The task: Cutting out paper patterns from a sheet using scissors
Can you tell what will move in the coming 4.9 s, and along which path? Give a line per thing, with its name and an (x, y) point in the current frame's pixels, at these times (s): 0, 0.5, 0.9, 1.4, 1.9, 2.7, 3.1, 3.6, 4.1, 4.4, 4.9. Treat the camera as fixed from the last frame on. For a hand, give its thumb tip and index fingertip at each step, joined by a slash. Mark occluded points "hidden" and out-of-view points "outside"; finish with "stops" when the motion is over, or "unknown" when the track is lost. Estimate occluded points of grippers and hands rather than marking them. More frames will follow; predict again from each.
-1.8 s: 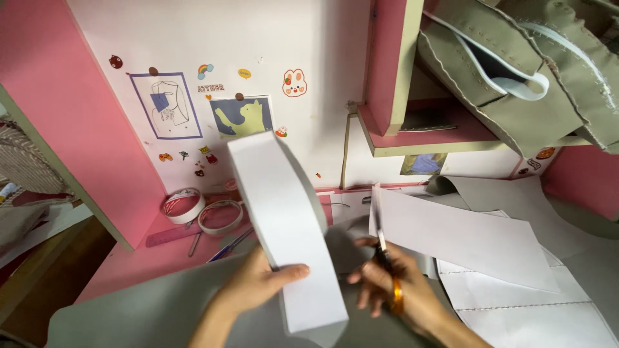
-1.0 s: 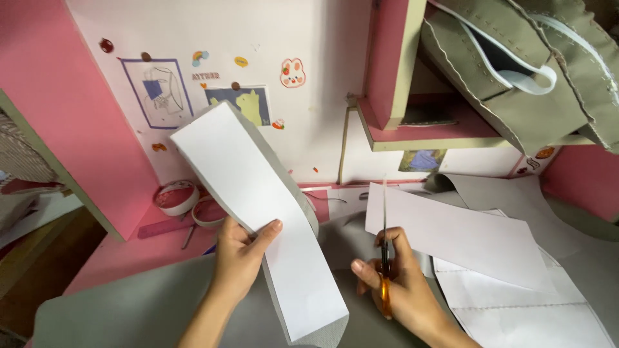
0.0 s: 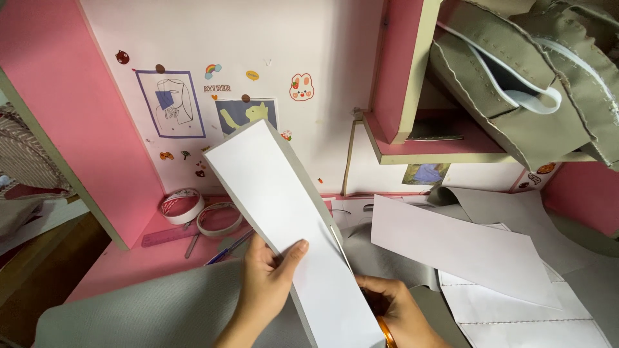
orange-handled scissors: (354, 276) (346, 258) (349, 266) (347, 260) (352, 275) (355, 279) (354, 279) (352, 282) (351, 271) (353, 276) (356, 285)
white paper pattern on gray fabric strip: (297, 235) (301, 234) (305, 236) (305, 236) (304, 238) (311, 254) (310, 255) (303, 261) (316, 266) (312, 264) (310, 265)
left hand: (304, 245)/(290, 223) (309, 250)/(295, 227) (312, 252)/(299, 229) (311, 251)/(300, 226) (308, 250)/(293, 229) (316, 253)/(306, 240) (315, 253)/(305, 237) (300, 240)/(292, 232) (315, 251)/(309, 243) (314, 250)/(306, 240) (311, 249)/(305, 239)

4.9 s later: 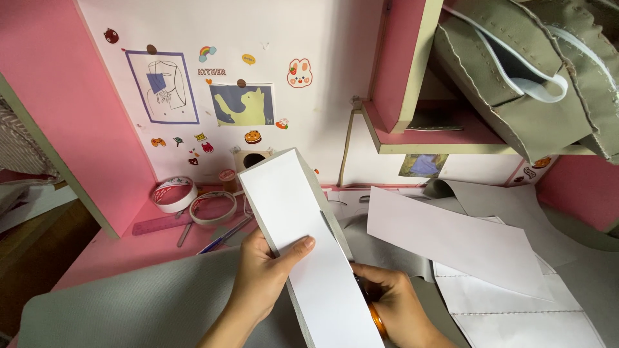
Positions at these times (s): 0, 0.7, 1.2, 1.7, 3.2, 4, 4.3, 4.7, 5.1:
orange-handled scissors: (356, 276) (353, 265) (356, 271) (358, 277) (357, 284) (358, 282) (356, 279) (347, 290) (349, 276)
white paper pattern on gray fabric strip: (309, 256) (322, 269) (323, 271) (320, 271) (320, 284) (328, 291) (325, 289) (314, 299) (329, 304)
left hand: (311, 240)/(304, 229) (316, 245)/(312, 237) (318, 247)/(314, 238) (317, 247)/(313, 236) (305, 234)/(300, 224) (316, 245)/(315, 237) (316, 244)/(313, 234) (299, 233)/(286, 221) (319, 244)/(315, 238)
right hand: (338, 308)/(325, 270) (337, 304)/(329, 273) (347, 308)/(332, 267) (338, 305)/(329, 267) (332, 308)/(324, 284) (342, 308)/(329, 269) (338, 304)/(329, 269) (326, 317)/(318, 278) (336, 309)/(327, 277)

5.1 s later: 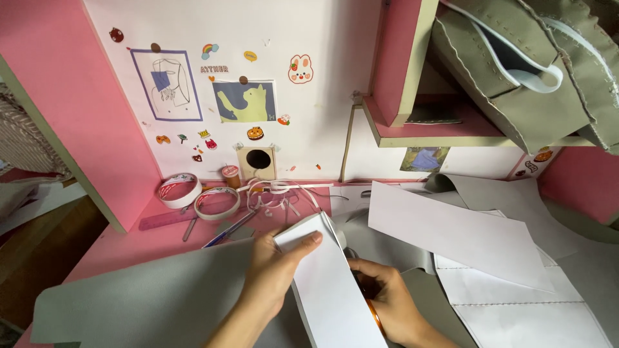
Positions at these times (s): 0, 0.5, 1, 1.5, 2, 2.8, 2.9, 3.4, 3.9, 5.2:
orange-handled scissors: (350, 266) (352, 270) (353, 272) (348, 260) (348, 266) (367, 261) (360, 265) (374, 258) (356, 272) (387, 243)
white paper pattern on gray fabric strip: (331, 293) (330, 288) (330, 293) (336, 295) (333, 298) (329, 297) (326, 295) (336, 284) (324, 276) (343, 304)
left hand: (320, 235)/(316, 230) (319, 233)/(316, 233) (320, 233)/(320, 235) (328, 238)/(317, 255) (324, 239)/(315, 255) (316, 231)/(314, 238) (312, 227)/(311, 232) (329, 242)/(330, 241) (318, 232)/(315, 230) (362, 292)/(357, 254)
right hand: (338, 298)/(328, 267) (336, 295)/(326, 265) (339, 290)/(327, 272) (334, 296)/(329, 264) (332, 301)/(326, 266) (345, 281)/(342, 255) (336, 285)/(339, 266) (348, 267)/(350, 248) (343, 301)/(327, 269) (363, 256)/(365, 235)

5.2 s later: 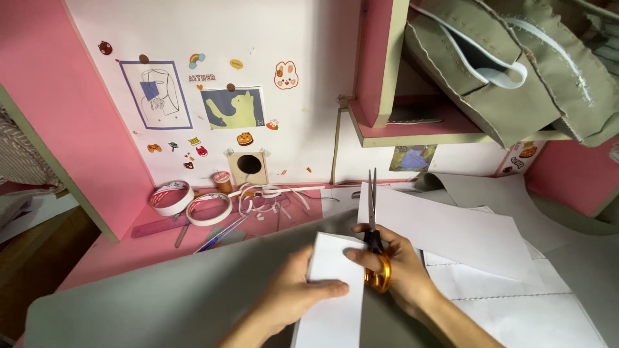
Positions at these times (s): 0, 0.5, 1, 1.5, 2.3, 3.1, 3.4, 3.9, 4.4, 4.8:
orange-handled scissors: (373, 240) (450, 196) (437, 200) (398, 229) (372, 247) (346, 270) stops
white paper pattern on gray fabric strip: (331, 302) (347, 261) (322, 217) (282, 237) (236, 241) (243, 238) (243, 238) (243, 240) stops
left hand: (348, 289)/(344, 252) (300, 311)/(304, 299) (233, 224)/(243, 214) (317, 255)/(321, 248) (297, 231)/(302, 230) (300, 236)/(305, 236) (299, 233)/(303, 235) (301, 235)/(307, 238) (303, 235)/(303, 235) (305, 237)/(308, 240)
right hand: (349, 253)/(352, 233) (421, 201)/(436, 183) (408, 212)/(418, 192) (368, 238)/(376, 217) (346, 259)/(349, 238) (326, 282)/(322, 275) (330, 279)/(324, 271) (330, 280)/(325, 273) (329, 280)/(325, 273) (334, 281)/(324, 277)

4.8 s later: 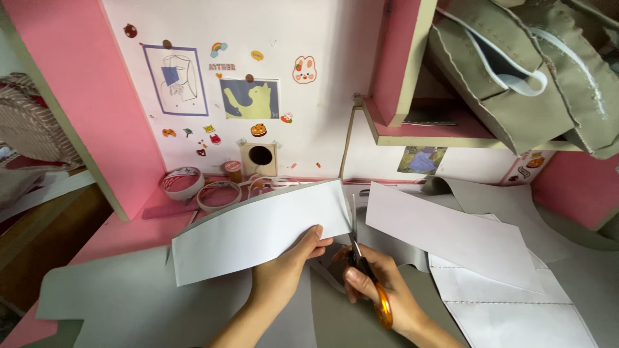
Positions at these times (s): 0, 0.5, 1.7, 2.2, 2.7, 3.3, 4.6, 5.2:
orange-handled scissors: (361, 261) (357, 258) (355, 258) (365, 256) (365, 255) (362, 253) (373, 252) (373, 252)
white paper pattern on gray fabric strip: (261, 229) (261, 230) (259, 227) (274, 233) (272, 233) (270, 230) (283, 241) (282, 239)
left hand: (319, 228)/(320, 231) (318, 229)/(319, 230) (314, 224)/(312, 222) (329, 236)/(330, 240) (328, 236)/(329, 238) (325, 237)/(327, 240) (341, 248)/(343, 249) (340, 246)/(341, 248)
right hand: (346, 270)/(334, 267) (342, 272)/(337, 263) (332, 269)/(342, 277) (345, 264)/(340, 259) (342, 263)/(340, 261) (338, 262)/(341, 268) (356, 256)/(349, 254) (356, 259)/(353, 262)

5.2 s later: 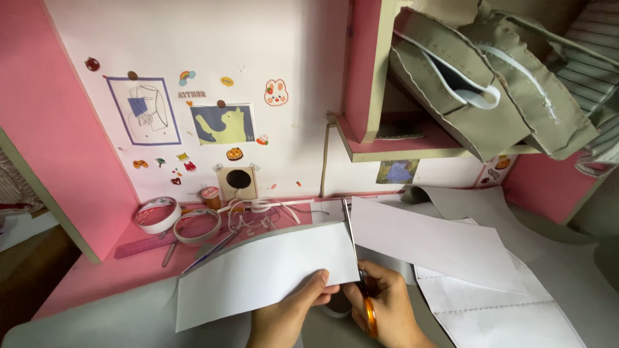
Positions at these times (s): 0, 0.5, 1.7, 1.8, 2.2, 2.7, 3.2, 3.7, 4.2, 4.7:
orange-handled scissors: (360, 274) (380, 249) (346, 284) (337, 289) (341, 290) (339, 289) (339, 292) (337, 295) (337, 300) (338, 304)
white paper pattern on gray fabric strip: (265, 271) (275, 262) (267, 223) (259, 224) (273, 224) (274, 226) (272, 226) (269, 228) stops
left hand: (325, 272)/(326, 273) (324, 281)/(328, 273) (289, 250)/(289, 241) (287, 250)/(289, 249) (299, 263)/(285, 240) (297, 266)/(281, 240) (298, 267)/(282, 239) (295, 268)/(279, 244) (313, 270)/(311, 269) (313, 272)/(311, 270)
right hand: (343, 282)/(340, 286) (364, 245)/(373, 275) (334, 295)/(319, 281) (326, 309)/(312, 291) (328, 306)/(316, 288) (333, 306)/(312, 290) (330, 311)/(308, 290) (322, 315)/(312, 295) (323, 322)/(312, 295) (323, 322)/(312, 299)

